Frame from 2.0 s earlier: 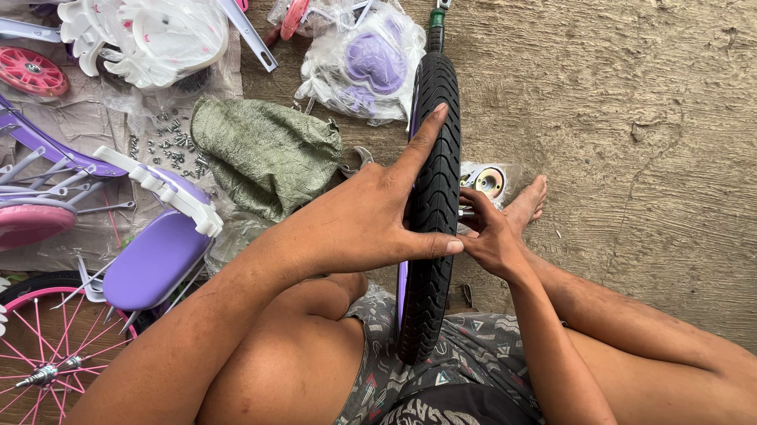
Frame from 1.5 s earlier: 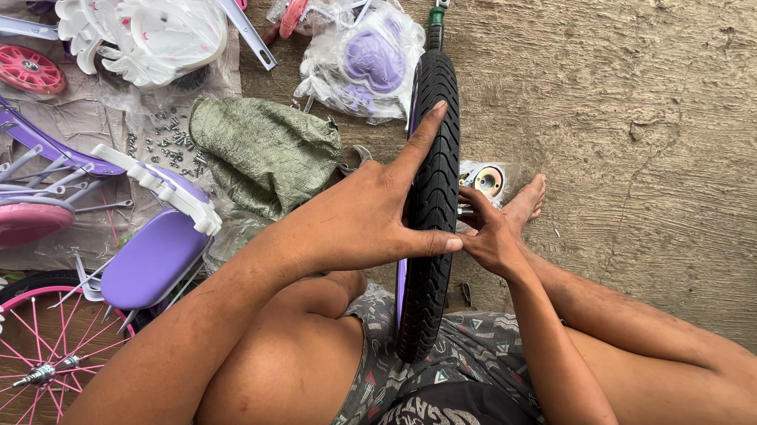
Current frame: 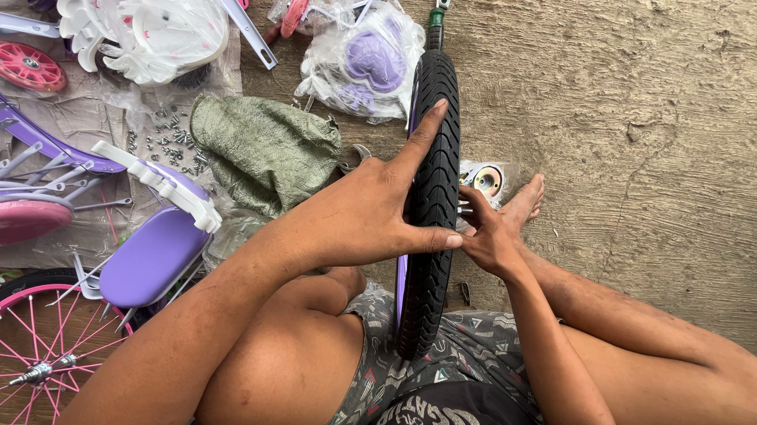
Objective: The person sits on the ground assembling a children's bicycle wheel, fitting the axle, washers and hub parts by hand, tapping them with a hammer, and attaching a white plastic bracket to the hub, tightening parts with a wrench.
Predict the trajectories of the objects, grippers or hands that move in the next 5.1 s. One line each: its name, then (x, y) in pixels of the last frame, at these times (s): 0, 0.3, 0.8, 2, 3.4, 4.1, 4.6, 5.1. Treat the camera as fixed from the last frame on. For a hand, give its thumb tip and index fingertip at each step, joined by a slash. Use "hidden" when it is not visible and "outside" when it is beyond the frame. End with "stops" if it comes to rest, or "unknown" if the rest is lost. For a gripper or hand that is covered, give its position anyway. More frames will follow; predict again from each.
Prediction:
purple-rimmed bicycle wheel with black tire: (431, 205) (423, 220) (415, 230) (436, 234) (416, 242) (433, 240) (443, 232) (418, 234)
left hand: (458, 244)/(429, 97) (445, 264)/(417, 121) (434, 280)/(409, 140) (466, 282)/(440, 149) (431, 282)/(413, 147) (428, 289)/(428, 171) (441, 248)/(492, 228) (419, 239)/(447, 220)
right hand: (443, 235)/(460, 190) (440, 244)/(455, 199) (432, 256)/(448, 210) (459, 231)/(456, 225) (520, 234)/(482, 195) (477, 208)/(470, 181) (462, 251)/(453, 214) (440, 239)/(441, 217)

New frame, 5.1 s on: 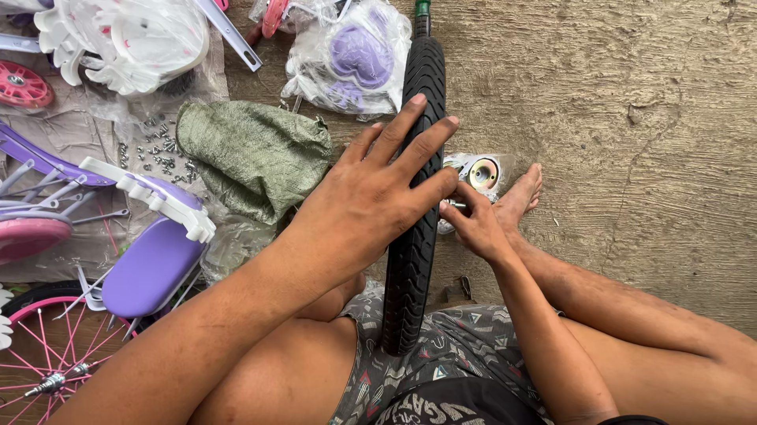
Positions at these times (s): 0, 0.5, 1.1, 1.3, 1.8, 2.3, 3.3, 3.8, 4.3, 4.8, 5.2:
purple-rimmed bicycle wheel with black tire: (415, 198) (409, 194) (409, 199) (411, 200) (416, 215) (413, 223) (417, 228) (415, 236) (414, 238) (420, 235) (418, 233)
left hand: (413, 197)/(444, 172) (395, 189)/(434, 163) (395, 187)/(443, 163) (397, 189)/(443, 160) (404, 204)/(444, 178) (407, 211)/(442, 187) (404, 213)/(444, 187) (408, 223)/(443, 198) (403, 222)/(437, 196) (415, 226)/(447, 196) (406, 218)/(442, 192)
right hand: (441, 207)/(441, 184) (436, 199)/(436, 187) (517, 175)/(485, 187) (522, 176)/(477, 164) (560, 182)/(484, 164) (519, 199)/(478, 165) (497, 218)/(487, 181) (503, 229)/(475, 190) (455, 220)/(454, 213) (461, 205)/(461, 225) (522, 207)/(467, 200)

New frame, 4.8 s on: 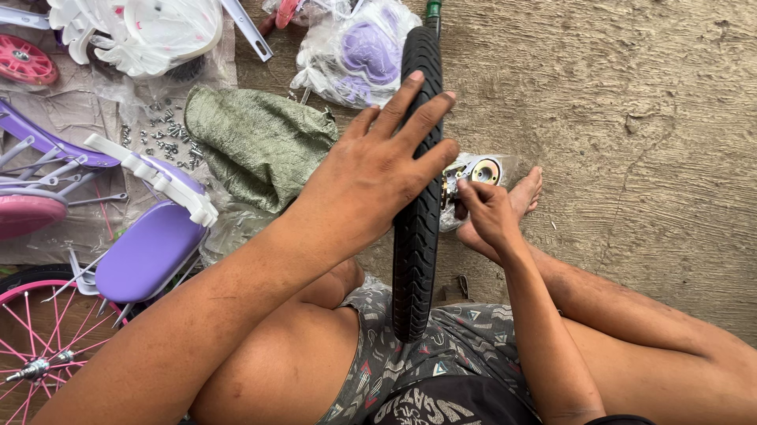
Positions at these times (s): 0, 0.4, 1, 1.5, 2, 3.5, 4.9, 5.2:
purple-rimmed bicycle wheel with black tire: (418, 187) (416, 186) (405, 206) (444, 182) (415, 156) (482, 194) (491, 168) (489, 165)
left hand: (412, 179)/(446, 142) (403, 171)/(441, 139) (397, 169)/(382, 160) (416, 222)/(419, 133) (391, 210)/(394, 123) (486, 184)/(525, 144) (433, 182)/(428, 180) (430, 184)/(423, 177)
right hand: (458, 182)/(457, 204) (521, 176)/(464, 176) (536, 181)/(486, 207) (625, 181)/(589, 164) (505, 187)/(524, 175) (616, 228)/(581, 154) (523, 230)/(557, 156) (518, 229)/(550, 154)

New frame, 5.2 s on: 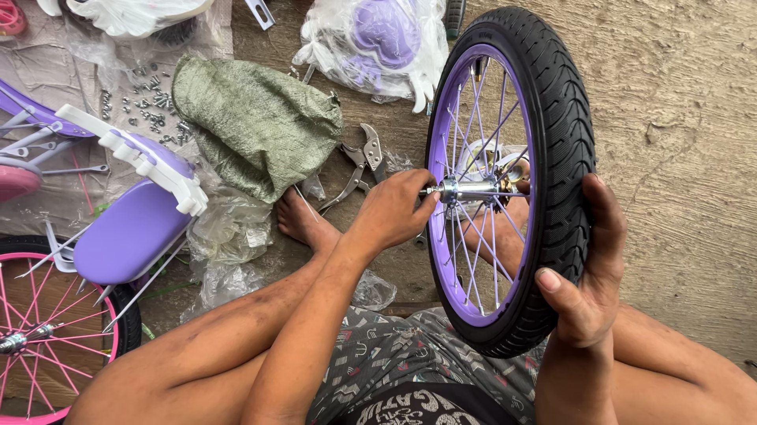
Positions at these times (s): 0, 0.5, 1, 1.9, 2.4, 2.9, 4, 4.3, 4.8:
purple-rimmed bicycle wheel with black tire: (510, 184) (505, 180) (518, 175) (516, 179) (515, 179) (507, 182) (526, 180) (527, 183) (523, 190)
left hand: (437, 193)/(430, 182) (432, 183)/(426, 192) (440, 195)/(434, 176) (440, 187)/(430, 185) (438, 182)/(430, 191) (431, 181)/(434, 206) (407, 172)/(409, 147) (404, 179)/(401, 139) (404, 179)/(411, 156)
right hand: (541, 274)/(589, 186) (538, 275)/(580, 188) (567, 257)/(609, 171) (526, 171)/(511, 177) (527, 169)/(514, 172) (501, 187)/(489, 198) (533, 174)/(519, 176) (532, 177)/(511, 180) (534, 184)/(517, 192)

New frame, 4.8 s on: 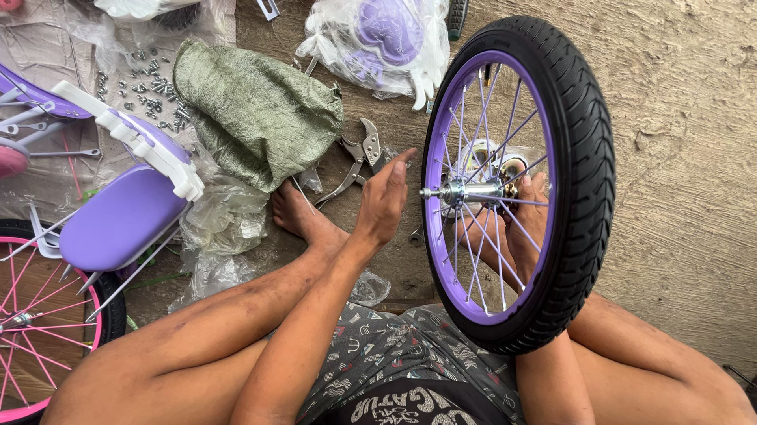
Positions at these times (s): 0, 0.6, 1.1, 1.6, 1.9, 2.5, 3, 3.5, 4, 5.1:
purple-rimmed bicycle wheel with black tire: (517, 185) (524, 185) (523, 186) (524, 188) (523, 190) (529, 194) (512, 195) (502, 196) (514, 204) (499, 198)
small silver axle nut: (426, 192) (430, 193) (428, 194) (429, 197) (429, 199) (437, 205) (427, 206) (416, 208) (423, 216) (416, 211)
left hand: (399, 167)/(407, 147) (414, 175)/(425, 164) (416, 180)/(431, 188) (418, 174)/(431, 184) (424, 181)/(419, 210) (435, 201)/(439, 186) (429, 197)/(428, 190) (401, 185)/(418, 190) (421, 194)/(424, 215) (424, 203)/(417, 210)
right hand: (527, 180)/(510, 188) (527, 180)/(520, 193) (529, 181)/(518, 187) (528, 183)/(516, 191) (530, 188)/(516, 189) (530, 184)/(523, 194) (523, 190)/(512, 193) (488, 206)/(484, 214) (524, 195)/(515, 203) (477, 210)/(479, 222)

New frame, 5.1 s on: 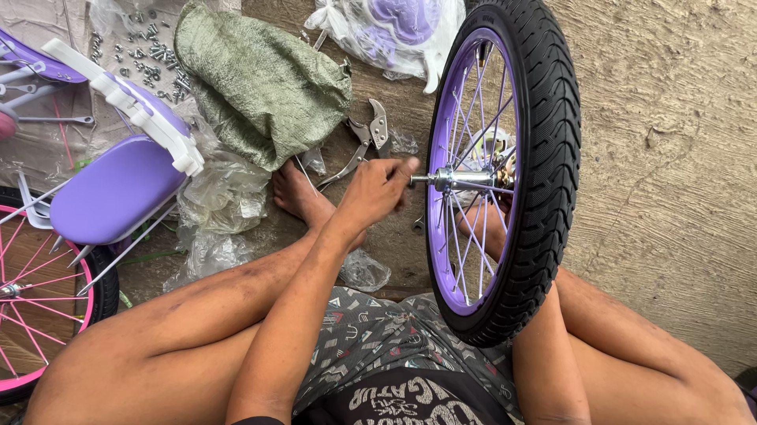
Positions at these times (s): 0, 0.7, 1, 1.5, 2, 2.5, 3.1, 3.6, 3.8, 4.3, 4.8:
purple-rimmed bicycle wheel with black tire: (503, 170) (513, 164) (528, 160) (516, 155) (525, 152) (507, 151) (539, 153) (540, 145) (551, 138) (540, 134) (532, 137)
metal locking pliers: (367, 141) (367, 141) (367, 141) (367, 141) (367, 141) (367, 141) (367, 141) (368, 118) (370, 113) stops
rusty flat metal tool: (386, 150) (386, 150) (386, 150) (386, 150) (386, 150) (386, 150) (386, 150) (388, 145) (385, 147) (382, 147) (392, 168)
small silver axle nut: (410, 178) (403, 165) hidden hidden hidden hidden (377, 196) (377, 196) (377, 196) hidden hidden
left hand: (420, 170)/(411, 180) (406, 152)/(404, 174) (379, 179)/(376, 175) (376, 195)/(372, 189) (444, 162)/(431, 157) (405, 132)/(417, 151) (417, 199)/(420, 190) (414, 195)/(413, 187) (406, 191)/(407, 182) (379, 192)/(370, 186) (376, 123)/(388, 129)
right hand: (477, 183)/(479, 197) (515, 158)/(508, 175) (534, 158)/(521, 161) (482, 171)/(481, 180) (529, 142)/(516, 152) (489, 165)/(480, 176) (543, 146)/(521, 154) (544, 136)/(535, 153) (549, 135)/(528, 148) (540, 126)/(538, 143) (534, 125)/(535, 131)

